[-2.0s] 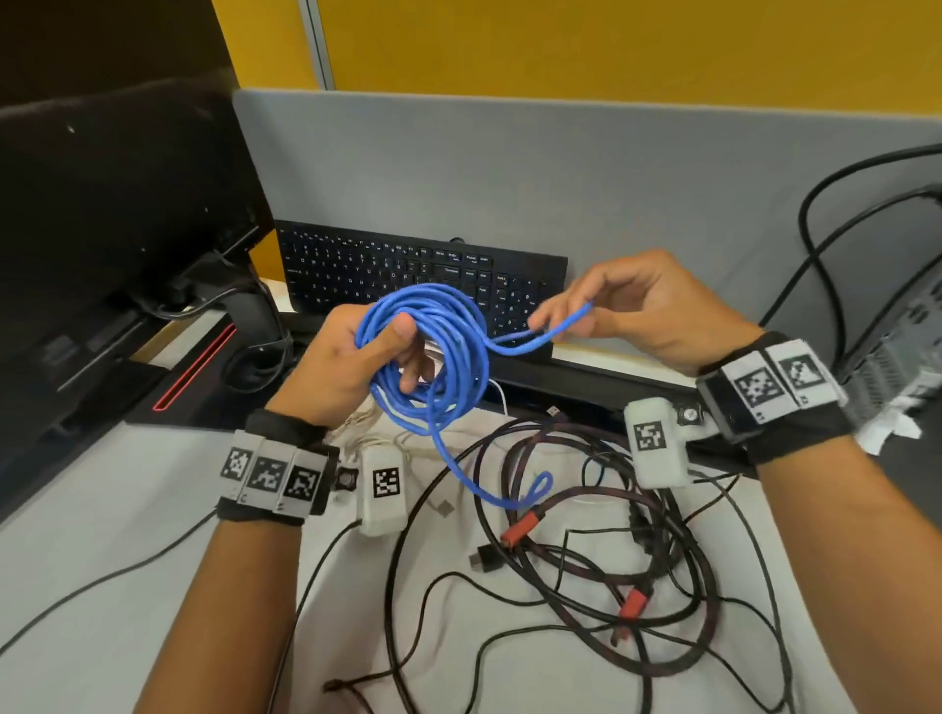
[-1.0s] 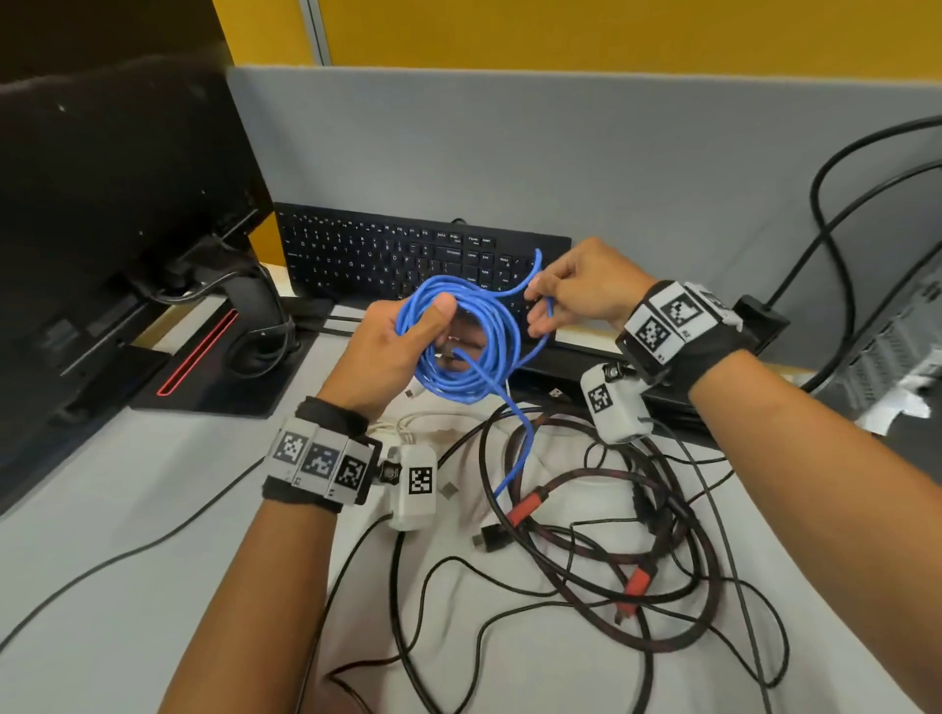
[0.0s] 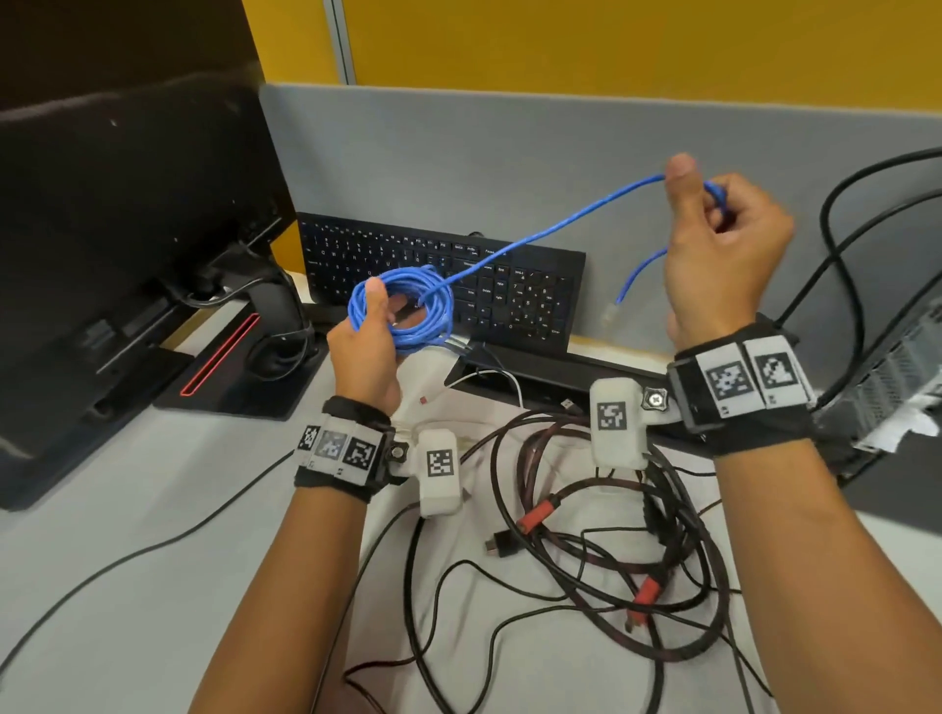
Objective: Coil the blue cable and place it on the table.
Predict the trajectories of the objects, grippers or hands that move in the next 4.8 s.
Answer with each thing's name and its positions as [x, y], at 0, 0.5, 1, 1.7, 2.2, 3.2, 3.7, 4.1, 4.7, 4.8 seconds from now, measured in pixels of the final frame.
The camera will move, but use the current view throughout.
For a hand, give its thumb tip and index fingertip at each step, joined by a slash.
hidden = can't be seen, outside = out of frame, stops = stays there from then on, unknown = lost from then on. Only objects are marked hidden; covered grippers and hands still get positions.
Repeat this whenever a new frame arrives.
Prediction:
blue ethernet cable: [403, 306] [390, 293] [456, 290] [479, 311] [478, 318] [456, 326] [491, 335] [505, 335] [508, 341] [508, 344]
left hand: [372, 282]/[400, 285] [361, 271]/[390, 283] [453, 275]/[451, 271] [504, 306]/[492, 270] [472, 292]/[485, 295] [446, 295]/[445, 280] [489, 312]/[481, 298] [486, 309]/[492, 309] [513, 313]/[517, 310] [526, 319]/[522, 304]
right hand: [678, 158]/[712, 227] [662, 210]/[647, 232] [480, 267]/[493, 235] [492, 244]/[477, 246] [467, 360]/[479, 260] [548, 284]/[571, 306] [601, 175]/[617, 206] [594, 149]/[607, 174] [556, 215]/[567, 229] [545, 230]/[559, 243]

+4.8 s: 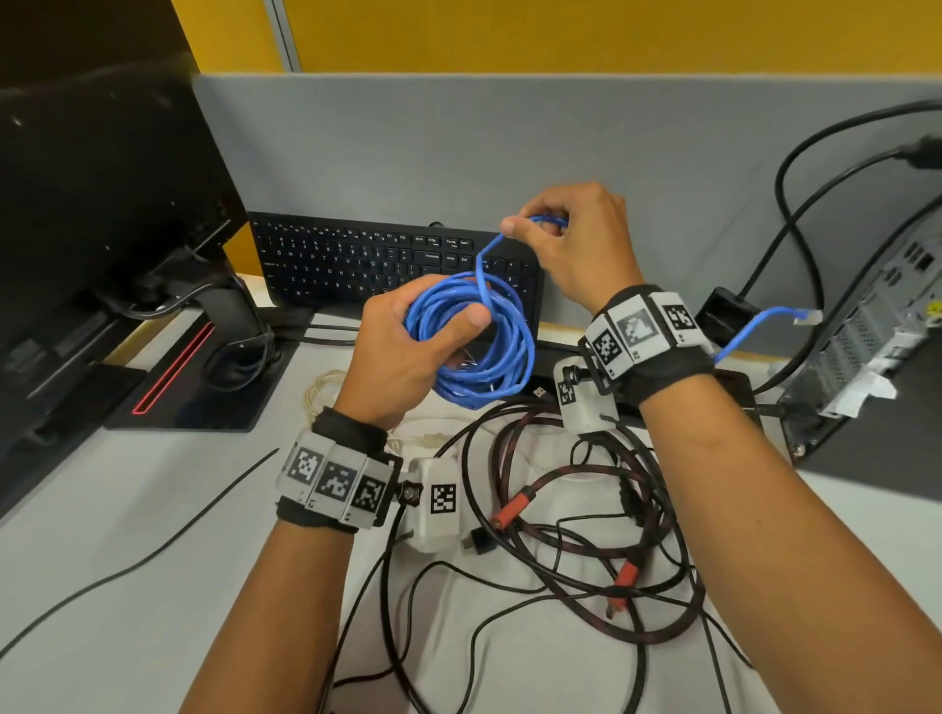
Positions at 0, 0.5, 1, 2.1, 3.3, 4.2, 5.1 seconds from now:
blue ethernet cable: [471, 336] [398, 314] [357, 303] [391, 294] [460, 308] [463, 317] [443, 306]
left hand: [485, 308]/[481, 293] [423, 272]/[407, 267] [364, 253]/[351, 257] [379, 251]/[378, 255] [458, 270]/[459, 260] [456, 271]/[466, 272] [436, 271]/[436, 261]
right hand: [501, 216]/[517, 228] [470, 269]/[478, 206] [514, 354]/[501, 327] [502, 296]/[490, 292] [542, 233]/[526, 251] [569, 222]/[579, 253] [447, 274]/[462, 266]

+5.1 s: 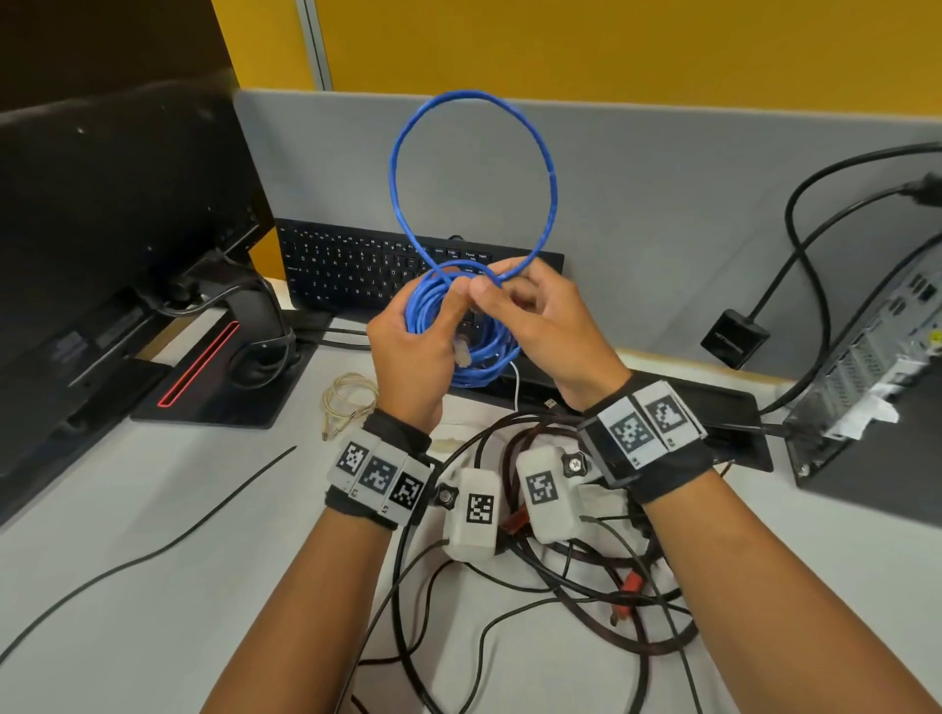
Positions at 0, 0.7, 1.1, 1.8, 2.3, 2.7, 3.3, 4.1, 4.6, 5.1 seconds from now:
blue ethernet cable: [464, 317] [428, 303] [389, 309] [401, 324] [411, 319] [436, 314] [416, 328] [449, 321] [480, 324] [405, 303]
left hand: [459, 283]/[459, 274] [412, 275]/[411, 276] [367, 274]/[375, 276] [382, 286]/[389, 285] [421, 282]/[412, 270] [453, 281]/[430, 256] [414, 285]/[411, 275] [457, 286]/[452, 256] [477, 289]/[475, 284] [395, 261]/[399, 269]
right hand: [470, 287]/[483, 279] [426, 354]/[441, 354] [568, 269]/[560, 288] [643, 232]/[646, 254] [511, 348]/[502, 334] [479, 347]/[459, 327] [562, 322]/[539, 319] [452, 380]/[482, 281] [488, 383]/[493, 286] [541, 289]/[533, 302]

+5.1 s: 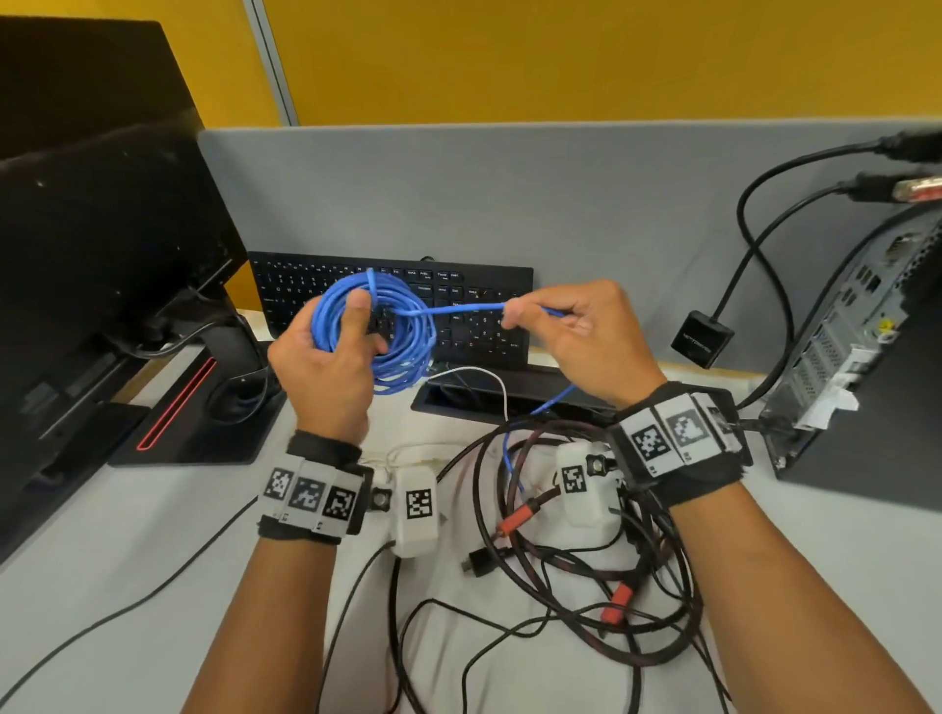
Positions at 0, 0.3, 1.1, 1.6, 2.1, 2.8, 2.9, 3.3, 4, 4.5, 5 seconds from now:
blue ethernet cable: [375, 330] [392, 327] [400, 321] [440, 351] [413, 361] [361, 344] [365, 337] [395, 328] [393, 322] [353, 313] [349, 316]
left hand: [361, 289]/[368, 296] [361, 290]/[373, 289] [401, 291]/[385, 280] [433, 344]/[433, 322] [430, 321]/[425, 328] [366, 297]/[363, 300] [365, 289]/[367, 296] [367, 272]/[376, 305] [339, 287]/[388, 287] [299, 284]/[347, 277] [298, 288]/[348, 279]
right hand: [508, 306]/[501, 318] [530, 283]/[518, 298] [407, 324]/[415, 321] [445, 333]/[450, 328] [440, 337]/[473, 343] [519, 349]/[516, 357] [507, 370]/[508, 376] [483, 367]/[484, 369] [513, 282]/[541, 280] [490, 332]/[504, 327] [488, 314]/[479, 326]

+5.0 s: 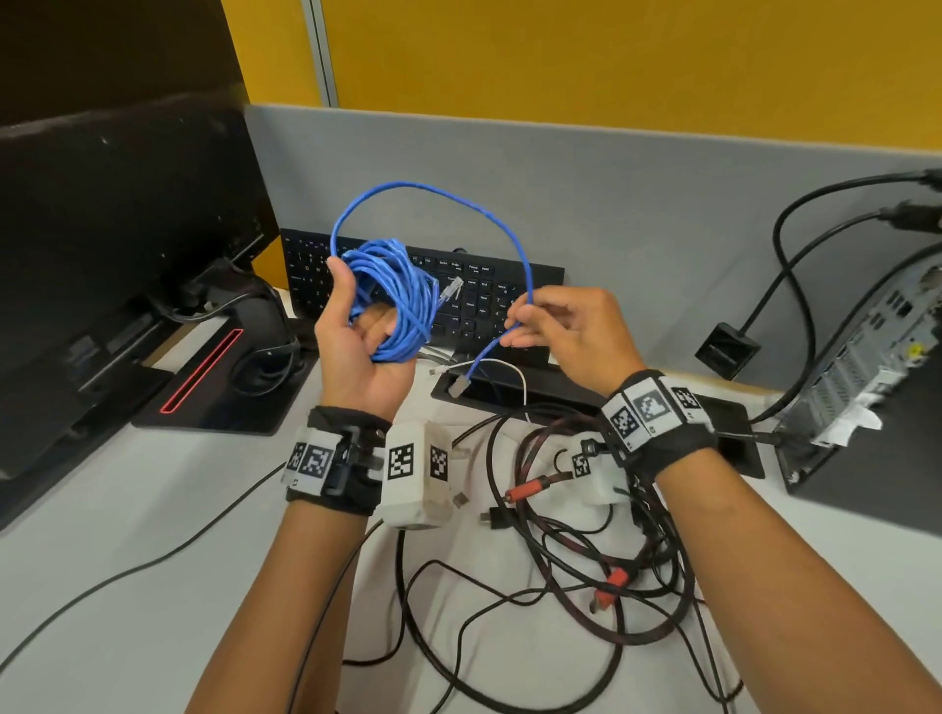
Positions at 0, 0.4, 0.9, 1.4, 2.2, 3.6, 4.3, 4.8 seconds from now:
blue ethernet cable: [390, 297] [448, 311] [468, 322] [472, 307] [345, 290] [488, 383] [481, 365] [501, 353]
left hand: [347, 265]/[395, 261] [416, 263]/[450, 280] [451, 273]/[465, 287] [467, 282]/[457, 271] [317, 251]/[322, 258] [516, 385]/[489, 339] [499, 354]/[488, 324] [522, 343]/[495, 311]
right hand: [522, 308]/[513, 319] [534, 304]/[527, 312] [534, 288]/[518, 293] [465, 332]/[478, 271] [605, 351]/[573, 342] [635, 68]/[633, 111] [649, 101]/[629, 134] [621, 204]/[590, 203]

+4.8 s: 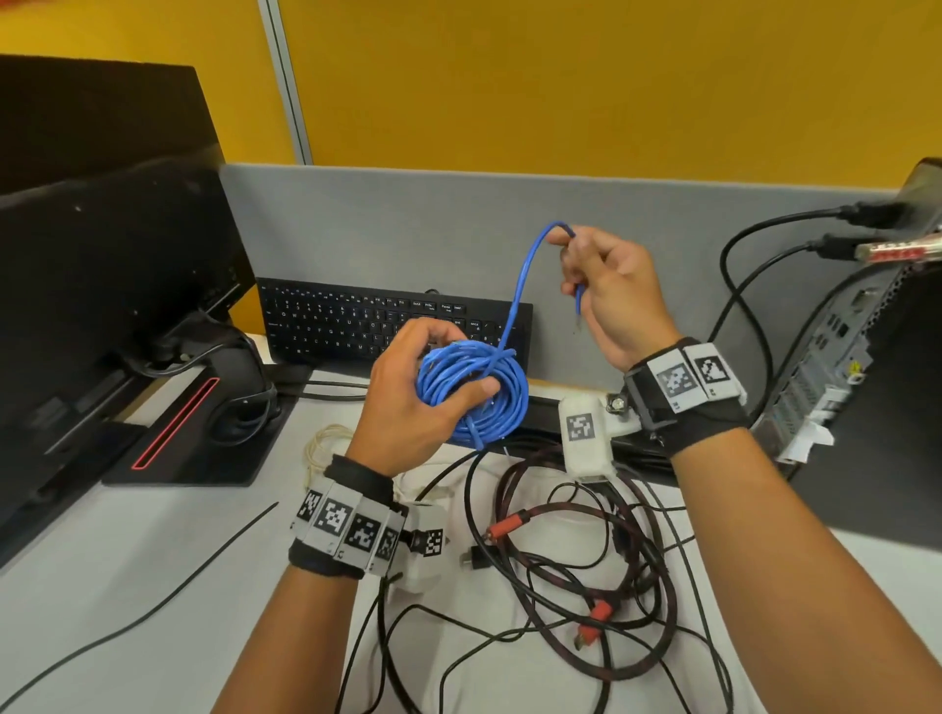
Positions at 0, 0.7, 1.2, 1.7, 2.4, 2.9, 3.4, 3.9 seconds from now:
blue ethernet cable: [473, 392] [464, 380] [451, 363] [441, 355] [462, 386] [460, 393] [466, 394] [467, 401]
left hand: [491, 382]/[464, 352] [469, 357]/[462, 331] [447, 344]/[436, 334] [433, 340]/[415, 346] [472, 398]/[447, 335] [446, 387]/[451, 374] [458, 365]/[445, 369] [470, 354]/[465, 368]
right hand: [576, 246]/[548, 246] [484, 328]/[470, 335] [456, 367]/[452, 355] [467, 340]/[472, 342] [555, 311]/[555, 320] [584, 307]/[568, 284] [545, 302]/[523, 314] [631, 270]/[605, 287]

